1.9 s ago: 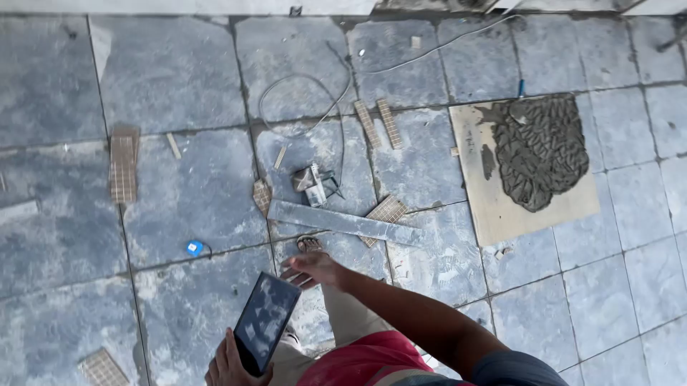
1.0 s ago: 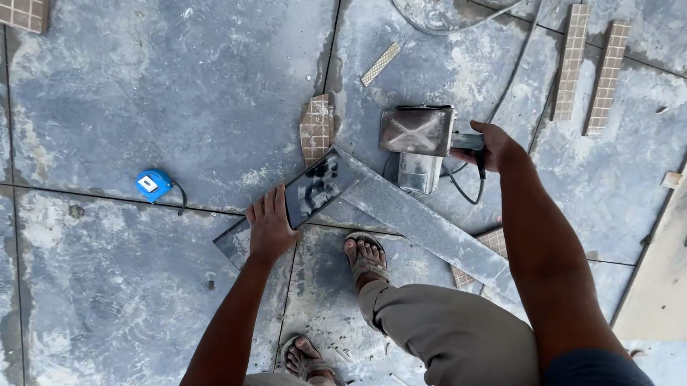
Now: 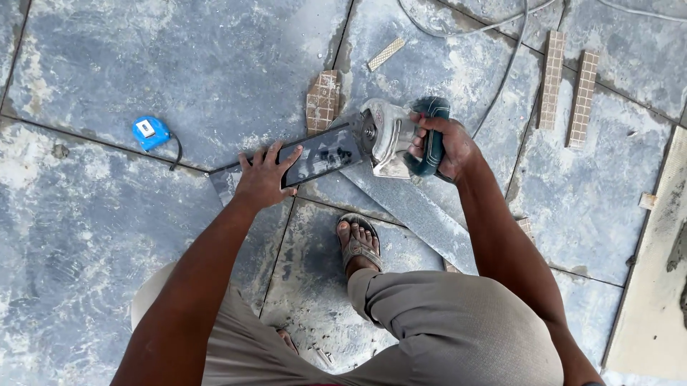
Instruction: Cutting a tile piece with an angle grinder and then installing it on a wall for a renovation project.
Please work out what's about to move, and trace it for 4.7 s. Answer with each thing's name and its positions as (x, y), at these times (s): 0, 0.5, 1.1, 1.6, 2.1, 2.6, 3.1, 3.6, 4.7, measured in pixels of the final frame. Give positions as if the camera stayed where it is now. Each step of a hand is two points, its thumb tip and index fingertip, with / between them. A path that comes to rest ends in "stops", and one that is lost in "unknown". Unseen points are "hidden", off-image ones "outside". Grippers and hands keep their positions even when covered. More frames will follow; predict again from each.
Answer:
corded handheld tile cutter (grinder): (404, 138) (397, 127) (420, 137) (414, 126) (407, 121) (407, 119) (409, 121) (409, 123) (409, 131)
left hand: (296, 194)/(299, 150) (292, 200)/(302, 152) (305, 193)/(321, 142) stops
right hand: (422, 119)/(411, 119) (407, 130)/(401, 120) (438, 141)/(433, 130) (426, 129)/(425, 122) (419, 122)/(417, 114) (418, 121)/(416, 113) (420, 120)/(418, 114) (422, 123)/(421, 116) (426, 130)/(423, 124)

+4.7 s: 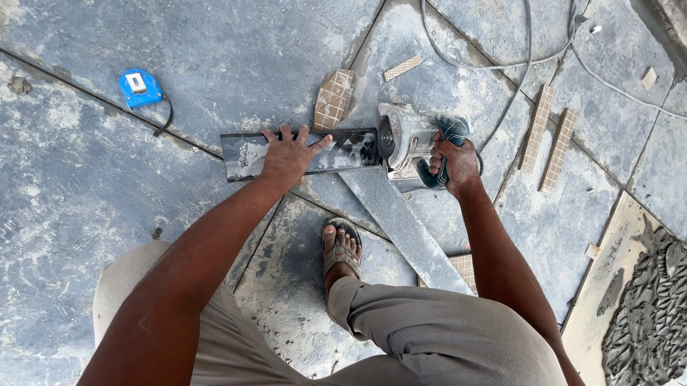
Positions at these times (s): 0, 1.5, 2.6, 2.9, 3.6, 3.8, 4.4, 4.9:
corded handheld tile cutter (grinder): (420, 144) (420, 156) (420, 164) (419, 160) (419, 148) stops
right hand: (436, 146)/(435, 140) (438, 161)/(437, 153) (437, 172)/(437, 163) (436, 167)/(436, 159) (435, 154)/(435, 145) stops

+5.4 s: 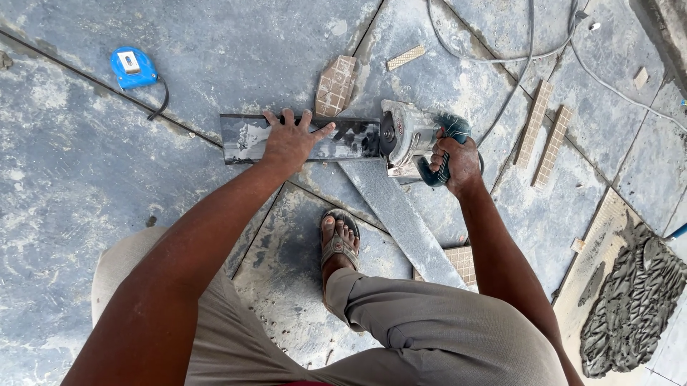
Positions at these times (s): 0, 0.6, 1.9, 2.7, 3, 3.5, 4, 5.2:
corded handheld tile cutter (grinder): (422, 140) (422, 150) (421, 159) (421, 141) (421, 136) (423, 139) (424, 139) (422, 157)
right hand: (438, 143)/(438, 137) (440, 153)/(440, 146) (437, 164)/(438, 157) (435, 145)/(435, 138) (435, 139)/(435, 133) (436, 143)/(436, 135) (436, 141)/(436, 134) (437, 164)/(438, 156)

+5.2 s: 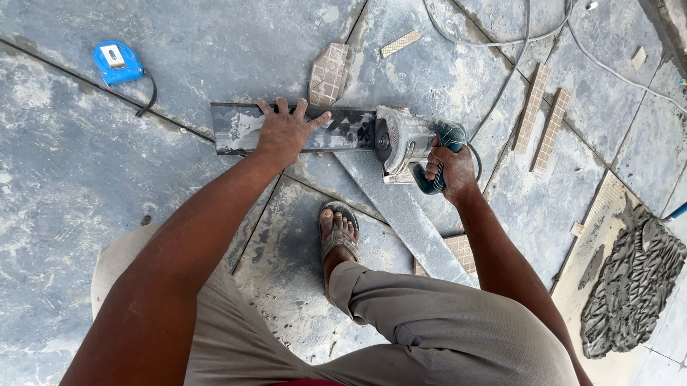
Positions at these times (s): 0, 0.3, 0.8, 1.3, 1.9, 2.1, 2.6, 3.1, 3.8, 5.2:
corded handheld tile cutter (grinder): (416, 146) (416, 152) (416, 146) (415, 134) (415, 142) (416, 146) (415, 151) (415, 141) (416, 140) (411, 124)
right hand: (432, 152)/(432, 144) (432, 157)/(432, 149) (431, 153)/(432, 145) (428, 140)/(429, 132) (430, 148)/(430, 140) (430, 154)/(430, 145) (430, 157)/(430, 149) (429, 148)/(429, 139) (428, 147)/(428, 138) (420, 132)/(414, 116)

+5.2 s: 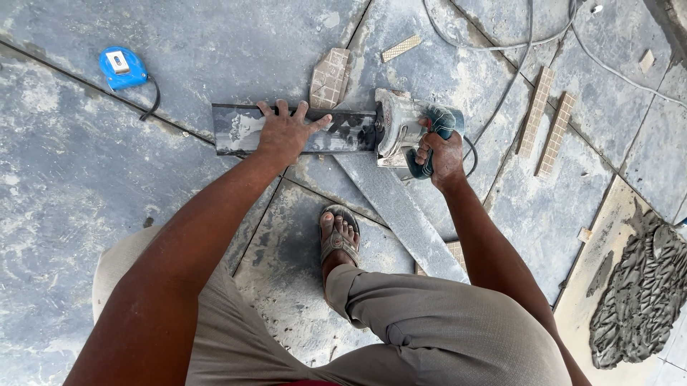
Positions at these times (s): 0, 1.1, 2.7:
corded handheld tile cutter (grinder): (416, 131) (432, 139) hidden
left hand: (295, 163)/(329, 120) (292, 167)/(322, 108) unknown
right hand: (425, 139)/(419, 122) (466, 123)/(454, 121) unknown

